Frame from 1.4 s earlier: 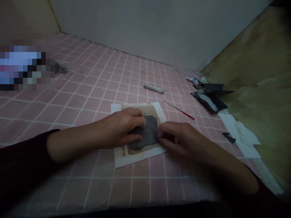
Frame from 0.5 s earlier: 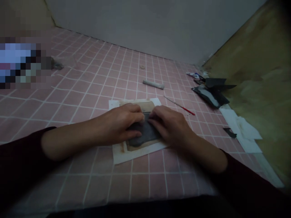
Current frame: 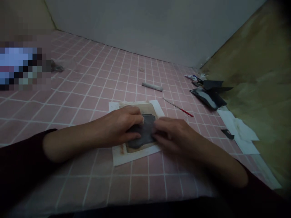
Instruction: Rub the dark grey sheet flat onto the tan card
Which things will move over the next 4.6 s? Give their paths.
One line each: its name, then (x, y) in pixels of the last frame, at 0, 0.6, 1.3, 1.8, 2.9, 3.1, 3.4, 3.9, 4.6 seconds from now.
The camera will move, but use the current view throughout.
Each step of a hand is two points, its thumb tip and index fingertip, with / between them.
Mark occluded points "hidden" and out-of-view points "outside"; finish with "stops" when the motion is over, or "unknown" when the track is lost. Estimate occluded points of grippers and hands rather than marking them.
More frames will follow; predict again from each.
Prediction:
right hand: (154, 132)/(156, 136) (153, 125)/(149, 128) (154, 127)/(155, 131) (155, 130)/(155, 134) (156, 132)/(155, 136) (155, 127)/(152, 128) (153, 130)/(153, 132) (154, 130)/(156, 133) (154, 130)/(153, 133)

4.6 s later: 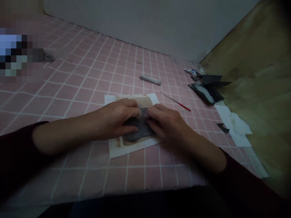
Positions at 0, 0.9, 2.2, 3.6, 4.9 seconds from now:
left hand: (136, 128)/(137, 123) (136, 128)/(137, 123) (138, 131)/(137, 124) stops
right hand: (151, 124)/(151, 127) (150, 123)/(144, 120) (145, 126)/(146, 130) (147, 125)/(141, 124) (147, 127)/(144, 125)

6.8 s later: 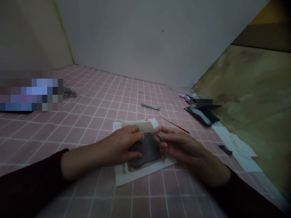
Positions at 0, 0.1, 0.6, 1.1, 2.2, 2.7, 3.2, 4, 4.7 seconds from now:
small ring: (161, 134) (161, 135) (156, 142) (153, 146) (155, 149) hidden hidden hidden hidden
right hand: (161, 137)/(156, 132) (160, 137)/(156, 133) (155, 143)/(153, 135) (155, 148)/(153, 146) (157, 149)/(156, 147) (150, 159)/(151, 162) (152, 156)/(151, 162) (154, 157)/(155, 162) (153, 154)/(152, 158)

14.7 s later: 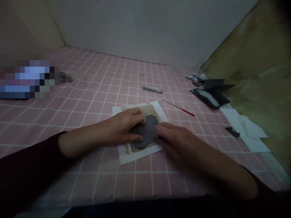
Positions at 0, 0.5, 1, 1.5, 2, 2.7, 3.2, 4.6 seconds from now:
right hand: (160, 140)/(161, 144) (165, 137)/(164, 142) (160, 139)/(158, 143) (157, 140)/(156, 145) (158, 139)/(159, 144) (163, 140)/(159, 144) (161, 140)/(159, 144) (153, 143)/(151, 148)

